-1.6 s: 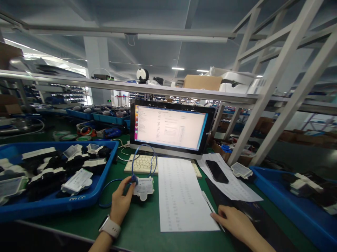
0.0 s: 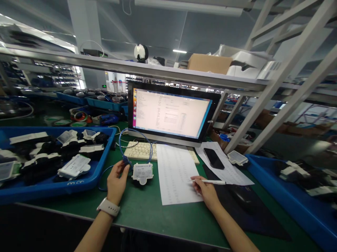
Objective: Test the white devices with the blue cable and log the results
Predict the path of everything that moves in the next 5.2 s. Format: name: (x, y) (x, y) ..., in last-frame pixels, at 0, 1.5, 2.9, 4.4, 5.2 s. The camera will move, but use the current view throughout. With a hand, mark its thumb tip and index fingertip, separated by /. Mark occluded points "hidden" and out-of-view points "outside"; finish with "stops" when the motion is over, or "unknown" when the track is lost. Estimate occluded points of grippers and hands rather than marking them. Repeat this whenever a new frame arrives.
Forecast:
white pen: (211, 182) (201, 180) (197, 200) (207, 181) (208, 181)
right hand: (194, 177)/(191, 179) (188, 180)/(191, 186) (188, 191)/(185, 183) (196, 181)/(199, 186) (197, 181)/(201, 185)

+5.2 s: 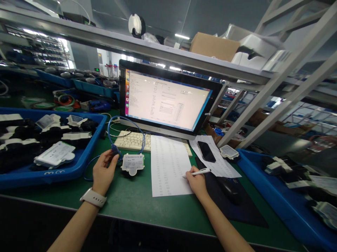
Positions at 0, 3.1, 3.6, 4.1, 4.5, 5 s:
blue cable: (115, 148) (114, 158) stops
white pen: (199, 173) (201, 185) stops
white device with black base: hidden (221, 164) (134, 166) (137, 164) stops
left hand: (119, 156)/(114, 150) (129, 193)/(130, 178) (126, 191)/(127, 174) (134, 177)/(137, 167) stops
right hand: (188, 172)/(192, 177) (203, 176)/(214, 157) (137, 179)/(137, 155) (204, 159)/(204, 154) (224, 163)/(220, 168) (221, 162)/(218, 168)

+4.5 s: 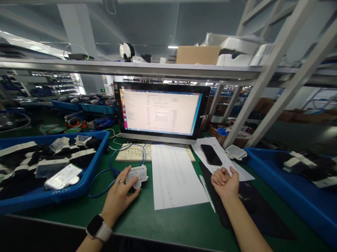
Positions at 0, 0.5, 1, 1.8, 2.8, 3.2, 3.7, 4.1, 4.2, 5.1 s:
right hand: (229, 166)/(225, 173) (224, 165)/(222, 172) stops

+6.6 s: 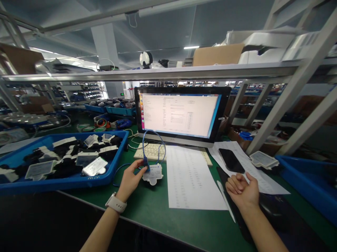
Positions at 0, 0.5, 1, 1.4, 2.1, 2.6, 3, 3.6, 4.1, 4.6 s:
blue cable: (145, 160) (144, 160) (143, 161) (144, 163) (143, 164) (143, 165) (142, 165) (142, 165) (136, 166) (129, 164)
white pen: (226, 201) (226, 201) (226, 201) (226, 201) (226, 201) (226, 201) (226, 201) (226, 201) (225, 199) (231, 192)
black computer mouse: (272, 210) (272, 210) (272, 210) (262, 207) (263, 206) (261, 206) (261, 205) (260, 205) (265, 208) (265, 208)
left hand: (147, 167)/(145, 162) (147, 168)/(146, 162) (147, 169)/(146, 163) (146, 173)/(146, 166) (146, 173)/(146, 166) (146, 173)/(146, 166) (145, 173)/(146, 166) (146, 174)/(146, 166) (143, 173)/(142, 167) (140, 170)/(138, 164)
right hand: (243, 173)/(242, 180) (252, 177)/(252, 184) unknown

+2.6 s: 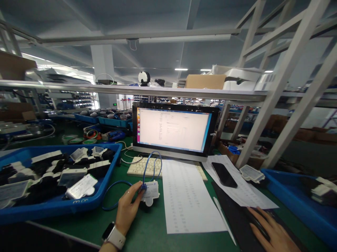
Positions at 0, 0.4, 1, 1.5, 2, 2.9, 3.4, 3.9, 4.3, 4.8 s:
blue cable: (144, 183) (143, 184) (143, 184) (139, 183) (134, 181) (134, 180) (131, 178) (128, 178) stops
white pen: (224, 219) (224, 219) (224, 219) (223, 218) (229, 210) (213, 207) (213, 206) (212, 209) (219, 205) (217, 185)
left hand: (142, 192)/(142, 184) (141, 192)/(142, 184) (141, 192)/(142, 184) (139, 192)/(138, 185) (136, 189)/(134, 182) (136, 188)/(133, 181) (134, 187)/(130, 180) (133, 185)/(127, 179) (131, 184)/(123, 177) (131, 184)/(122, 177)
right hand: (254, 223)/(247, 208) (254, 223)/(247, 208) (253, 223)/(248, 208) (221, 223)/(234, 234) (218, 209)/(222, 215) (196, 201)/(197, 204) (196, 200)/(197, 204) (202, 197)/(200, 193) (209, 194)/(211, 196) (213, 199)/(212, 181)

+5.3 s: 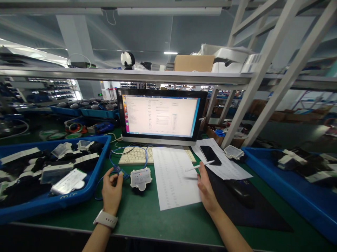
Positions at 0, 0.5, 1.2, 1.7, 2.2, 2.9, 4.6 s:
blue cable: (117, 169) (116, 169) (116, 169) (117, 168) (115, 169) (115, 169) (145, 158)
white pen: (200, 166) (204, 169) (197, 163) (199, 172) (198, 175) (154, 170) (217, 189)
white device with black base: (141, 178) (141, 178) (141, 178) (141, 178) (141, 178) (145, 177) (246, 163)
right hand: (199, 180)/(200, 162) (211, 177)/(202, 161) (212, 176)/(202, 161) (208, 175)/(199, 163) (193, 175)/(194, 168) (149, 189)/(145, 171) (250, 167)/(247, 160)

